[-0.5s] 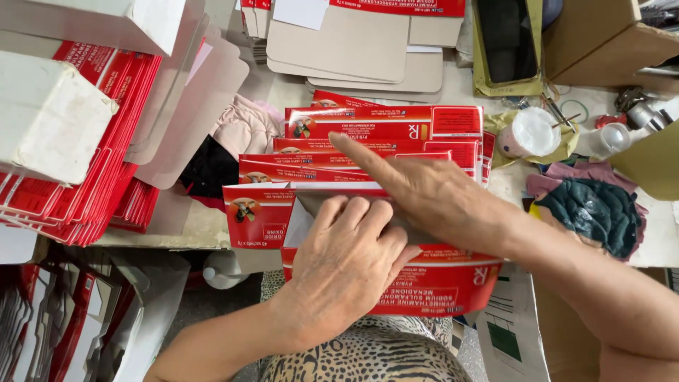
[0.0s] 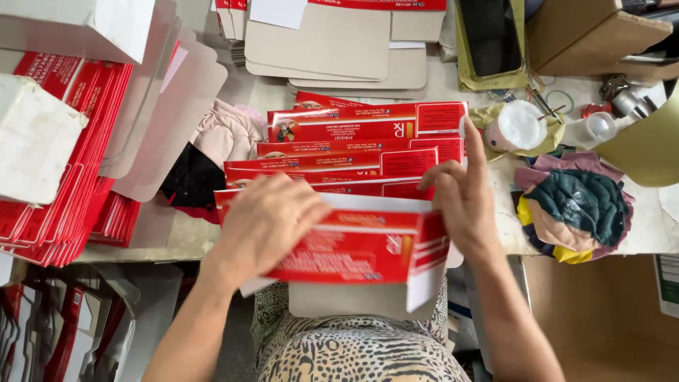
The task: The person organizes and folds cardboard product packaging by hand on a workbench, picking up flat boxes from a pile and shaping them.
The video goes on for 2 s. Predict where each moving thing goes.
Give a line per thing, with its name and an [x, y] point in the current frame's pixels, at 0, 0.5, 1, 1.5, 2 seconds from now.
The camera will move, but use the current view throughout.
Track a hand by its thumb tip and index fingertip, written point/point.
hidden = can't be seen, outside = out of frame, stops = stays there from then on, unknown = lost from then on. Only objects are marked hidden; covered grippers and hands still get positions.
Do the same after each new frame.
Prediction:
red and white cardboard carton: [345, 249] [340, 238] [337, 238] [334, 235] [388, 285]
red and white flat carton blank: [334, 24] [334, 24] [334, 24] [347, 7] [332, 184]
left hand: [329, 214]/[318, 210] [358, 202]/[346, 152] [358, 203]/[343, 152] [354, 199]/[340, 150] [326, 206]/[323, 173]
right hand: [433, 182]/[453, 127] [385, 148]/[383, 95] [294, 30]/outside [301, 2]/outside [398, 158]/[437, 84]

